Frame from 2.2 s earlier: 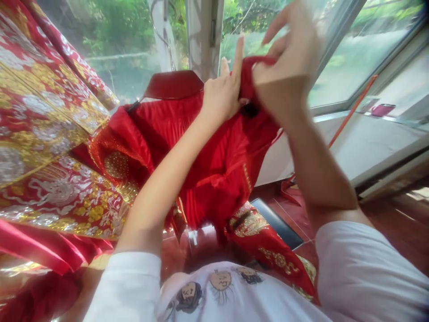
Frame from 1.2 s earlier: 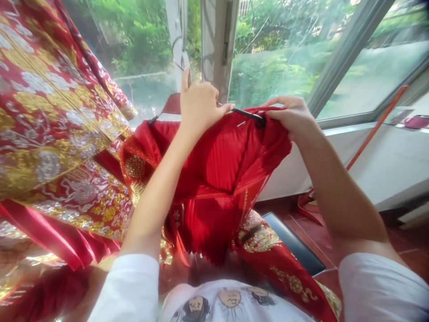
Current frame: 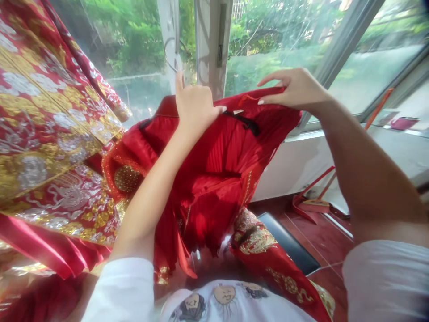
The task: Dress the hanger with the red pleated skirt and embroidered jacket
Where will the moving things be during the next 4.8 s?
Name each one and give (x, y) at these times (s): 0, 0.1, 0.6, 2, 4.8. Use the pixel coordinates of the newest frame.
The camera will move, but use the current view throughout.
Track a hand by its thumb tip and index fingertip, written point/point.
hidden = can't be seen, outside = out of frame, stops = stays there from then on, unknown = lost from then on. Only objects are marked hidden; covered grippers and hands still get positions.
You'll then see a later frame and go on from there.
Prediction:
red pleated skirt with gold embroidery: (208, 174) (207, 174) (193, 184) (192, 181) (182, 180)
brown wooden hanger with metal hook: (171, 107) (170, 108) (170, 108) (168, 108) (182, 107)
left hand: (218, 104)/(215, 104) (218, 104)/(215, 104) (207, 93)/(212, 108) (207, 108)/(213, 110) (149, 99)/(146, 114)
right hand: (258, 103)/(257, 88) (257, 103)/(255, 88) (215, 110)/(207, 99) (248, 118)/(248, 120) (210, 123)/(215, 112)

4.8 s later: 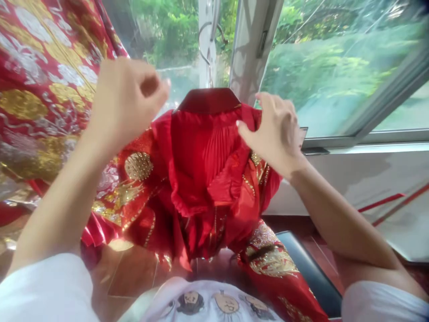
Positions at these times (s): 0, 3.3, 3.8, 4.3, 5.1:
red pleated skirt with gold embroidery: (198, 179) (216, 180) (219, 173) (205, 179) (209, 177)
brown wooden hanger with metal hook: (208, 100) hidden hidden (197, 94) (205, 96)
right hand: (238, 120)/(246, 108) (298, 115)/(304, 116) (330, 96)/(332, 100) (259, 156)/(250, 154) (300, 135)/(300, 144)

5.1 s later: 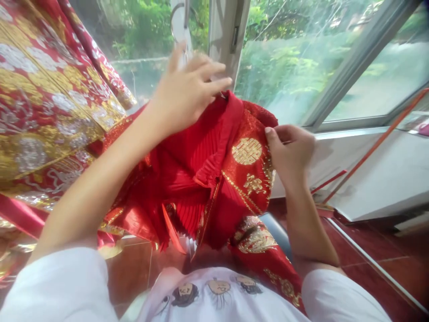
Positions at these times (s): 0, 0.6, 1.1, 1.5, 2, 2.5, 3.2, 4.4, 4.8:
red pleated skirt with gold embroidery: (194, 170) (191, 166) (185, 171) (188, 165) (193, 160) (187, 165) (180, 167) (192, 159) (181, 163)
left hand: (181, 87)/(165, 74) (143, 102)/(126, 123) (85, 107)/(98, 115) (198, 213)/(197, 208) (196, 218)/(196, 221) (183, 216)/(172, 211) (220, 174)/(235, 174) (261, 113)/(262, 109) (256, 109)/(252, 111)
right hand: (270, 124)/(271, 132) (230, 94)/(252, 105) (254, 106)/(252, 103) (198, 197)/(202, 191) (208, 213)/(204, 211) (261, 163)/(275, 138) (235, 156)/(261, 135) (280, 121)/(286, 88) (258, 130)/(261, 119)

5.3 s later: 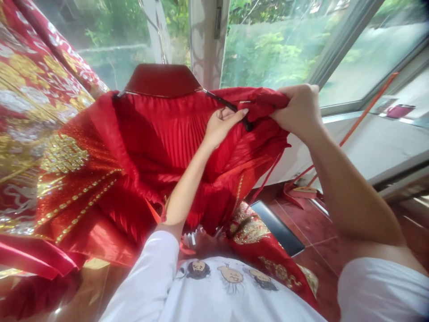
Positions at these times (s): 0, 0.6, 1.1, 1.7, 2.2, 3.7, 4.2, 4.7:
red pleated skirt with gold embroidery: (168, 170) (172, 161) (174, 161) (166, 165) (157, 173) (179, 168) (186, 171) (190, 164)
left hand: (244, 110)/(242, 113) (249, 106)/(243, 109) (255, 102)/(249, 111) (245, 114)/(239, 112) (235, 140)/(233, 140) (122, 92)/(113, 102) unknown
right hand: (270, 111)/(280, 111) (292, 106)/(295, 101) (269, 113)/(287, 108) (311, 83)/(299, 67) (226, 164)/(236, 139) (241, 103)/(242, 106) (258, 105)/(261, 124) (289, 169)/(252, 169)

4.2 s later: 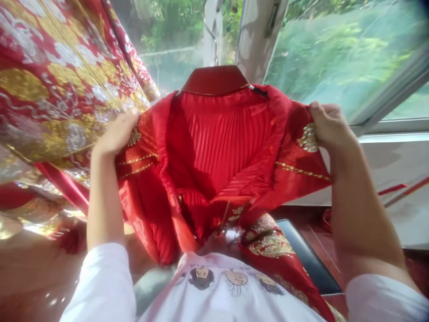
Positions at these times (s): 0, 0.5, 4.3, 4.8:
red pleated skirt with gold embroidery: (211, 165) (217, 158) (223, 156) (220, 151)
right hand: (304, 106)/(304, 127) (331, 180)/(284, 174) (202, 214)/(205, 228) (216, 192)/(215, 187)

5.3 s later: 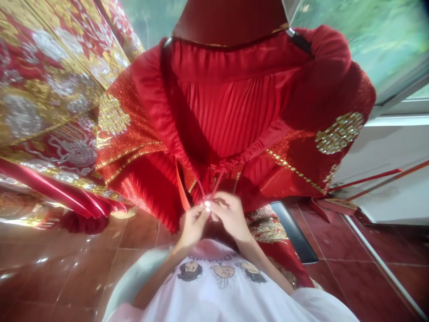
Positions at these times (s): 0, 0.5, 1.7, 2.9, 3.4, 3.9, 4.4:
red pleated skirt with gold embroidery: (225, 134) (227, 131) (224, 135) (221, 140) (221, 144) (217, 155) (216, 153)
left hand: (209, 207)/(213, 216) (211, 196)/(217, 196) (208, 195)/(204, 206) (205, 153)/(205, 143) (206, 154)/(205, 144) (157, 108)/(147, 118) (163, 121)/(166, 125)
right hand: (205, 203)/(207, 203) (216, 207)/(214, 208) (219, 201)/(217, 200) (242, 154)/(235, 147) (232, 148)/(228, 152) (305, 109)/(306, 116) (255, 158)/(248, 114)

